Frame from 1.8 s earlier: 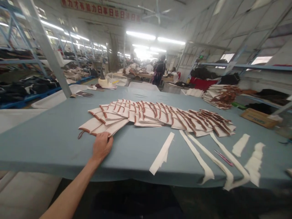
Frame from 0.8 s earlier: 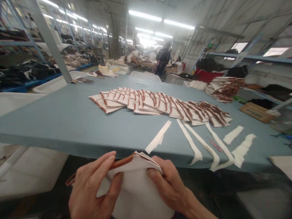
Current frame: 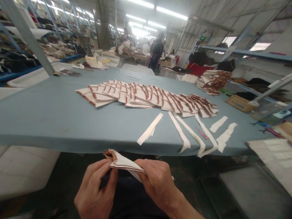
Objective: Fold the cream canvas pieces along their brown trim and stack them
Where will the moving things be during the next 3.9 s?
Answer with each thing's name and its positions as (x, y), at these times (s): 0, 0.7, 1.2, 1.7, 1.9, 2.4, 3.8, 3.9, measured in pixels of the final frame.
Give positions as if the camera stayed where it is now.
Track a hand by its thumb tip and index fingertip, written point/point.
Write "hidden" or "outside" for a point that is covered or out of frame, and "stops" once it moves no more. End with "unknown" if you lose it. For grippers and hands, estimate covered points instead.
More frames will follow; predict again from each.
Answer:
cream canvas piece with brown trim: (125, 167) (125, 178) (139, 193) (144, 197) (139, 191) (126, 186) (113, 196) (113, 194)
left hand: (113, 164)/(115, 164) (126, 176)/(129, 183) (132, 179)/(133, 194) (131, 180)/(130, 197) (133, 180)/(129, 192) (126, 175)/(125, 186) unknown
right hand: (134, 170)/(132, 168) (127, 183)/(132, 173) (125, 188)/(135, 181) (134, 191)/(138, 182) (126, 187)/(135, 181) (124, 177)/(130, 179) (107, 199)/(120, 195) (108, 199)/(120, 195)

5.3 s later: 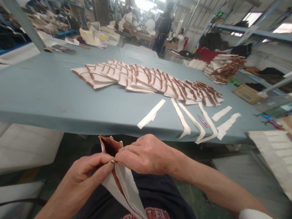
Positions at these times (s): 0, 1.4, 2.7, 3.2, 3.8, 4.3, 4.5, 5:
cream canvas piece with brown trim: (120, 178) (122, 184) (127, 183) (122, 179) (122, 182) (127, 178) (127, 179) (122, 181)
left hand: (115, 162)/(117, 169) (117, 173)/(113, 186) (122, 161)/(119, 171) (119, 157)/(118, 164) (104, 181)/(118, 173) (104, 176)/(124, 161) (106, 176)/(123, 161) (116, 167)/(113, 182)
right hand: (122, 155)/(125, 166) (120, 171)/(121, 170) (127, 155)/(129, 156) (126, 164)/(130, 162) (123, 170)/(125, 170) (124, 167)/(126, 166) (125, 163)/(128, 166) (129, 168)/(129, 173)

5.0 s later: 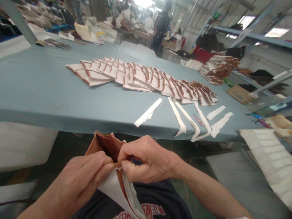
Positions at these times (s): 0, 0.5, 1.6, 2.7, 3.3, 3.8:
cream canvas piece with brown trim: (118, 178) (120, 179) (123, 183) (128, 175) (131, 156) (131, 153)
left hand: (112, 164)/(109, 179) (111, 167)/(115, 176) (114, 170)/(102, 190) (120, 162)/(114, 174) (125, 134)/(124, 140) (134, 127)/(133, 125)
right hand: (125, 165)/(125, 170) (121, 168)/(127, 172) (124, 153)/(131, 160) (122, 170)/(133, 158) (137, 129)/(139, 122) (141, 120)/(141, 123)

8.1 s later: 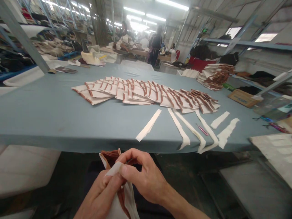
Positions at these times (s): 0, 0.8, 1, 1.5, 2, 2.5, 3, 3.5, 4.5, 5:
cream canvas piece with brown trim: hidden hidden (110, 187) (116, 201) (116, 202) (105, 207) (101, 207) (100, 202) stops
white fabric strip: (115, 170) (113, 161) (120, 157) (126, 175) (127, 173) (114, 197) (105, 195) (104, 194) (108, 190) (106, 198)
right hand: (119, 170)/(118, 168) (113, 160)/(117, 165) (116, 154)/(121, 159) (113, 175)/(123, 175) (116, 171)/(126, 173) (105, 194)/(118, 196) (100, 190)/(109, 197) (100, 191)/(110, 198) (104, 183)/(110, 192) (104, 189)/(112, 197)

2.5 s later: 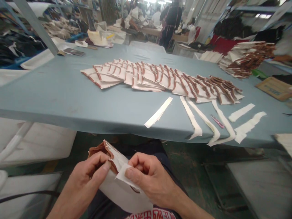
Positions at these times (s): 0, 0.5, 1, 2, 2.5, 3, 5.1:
cream canvas piece with brown trim: (117, 181) (114, 181) (112, 177) (115, 177) (113, 177) (116, 176) (117, 192)
white fabric strip: (125, 175) (117, 172) (116, 171) (120, 168) (118, 175) (123, 179) (123, 185)
right hand: (117, 172)/(129, 174) (113, 167)/(121, 174) (112, 168)/(121, 175) (115, 161)/(121, 170) (116, 166)/(123, 174) (120, 165)/(127, 177) (121, 160)/(124, 169)

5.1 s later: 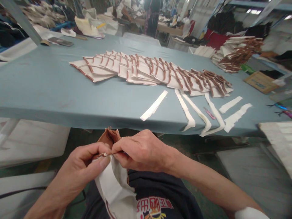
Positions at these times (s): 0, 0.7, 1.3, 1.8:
white fabric strip: (119, 173) (117, 181) stops
left hand: (113, 157)/(107, 166) (115, 153)/(113, 163) (107, 162)/(111, 159) unknown
right hand: (116, 149)/(119, 158) (120, 154)/(121, 155) (120, 164)/(121, 165) (112, 160)/(120, 162)

